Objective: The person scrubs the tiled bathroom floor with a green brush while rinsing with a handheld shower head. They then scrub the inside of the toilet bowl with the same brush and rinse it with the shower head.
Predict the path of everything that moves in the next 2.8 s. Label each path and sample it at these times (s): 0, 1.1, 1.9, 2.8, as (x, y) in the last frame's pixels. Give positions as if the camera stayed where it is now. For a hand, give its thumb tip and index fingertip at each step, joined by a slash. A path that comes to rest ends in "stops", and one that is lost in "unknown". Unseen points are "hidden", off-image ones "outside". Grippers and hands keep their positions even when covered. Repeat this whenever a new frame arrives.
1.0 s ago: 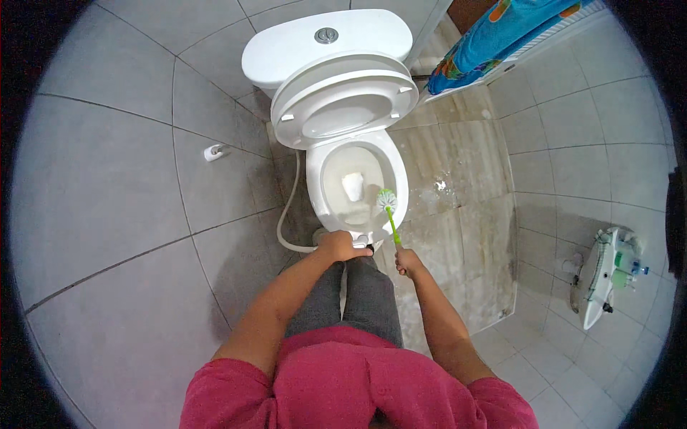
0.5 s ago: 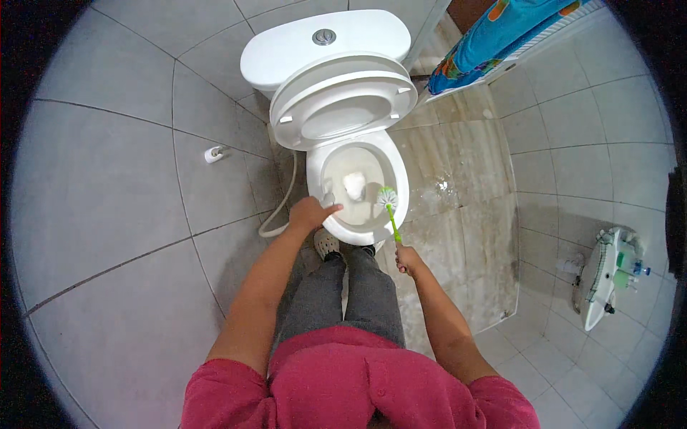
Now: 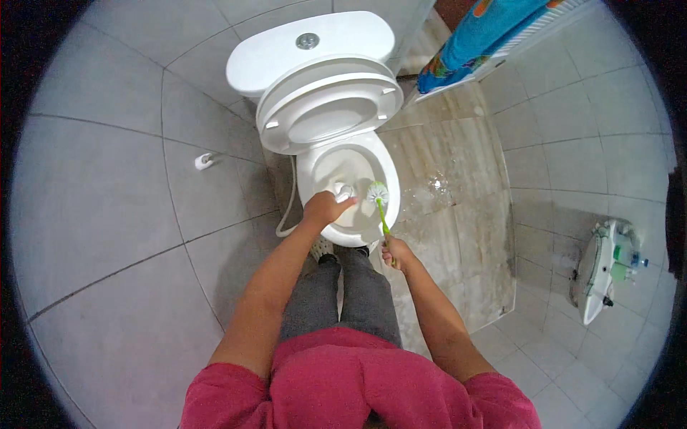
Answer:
green toilet brush with white bristles: (382, 214) (372, 194) (414, 63) (428, 193)
white handheld sprayer with hose: (340, 194) (363, 229) (247, 189) (344, 188)
white toilet seat: (332, 114) (332, 114) (327, 108) (362, 189)
left hand: (357, 202)/(330, 206) (375, 239)/(354, 237) (253, 184)/(253, 206) (357, 192)/(337, 201)
right hand: (385, 233)/(383, 244) (373, 209)/(372, 213) (364, 64)/(388, 70) (408, 214)/(418, 206)

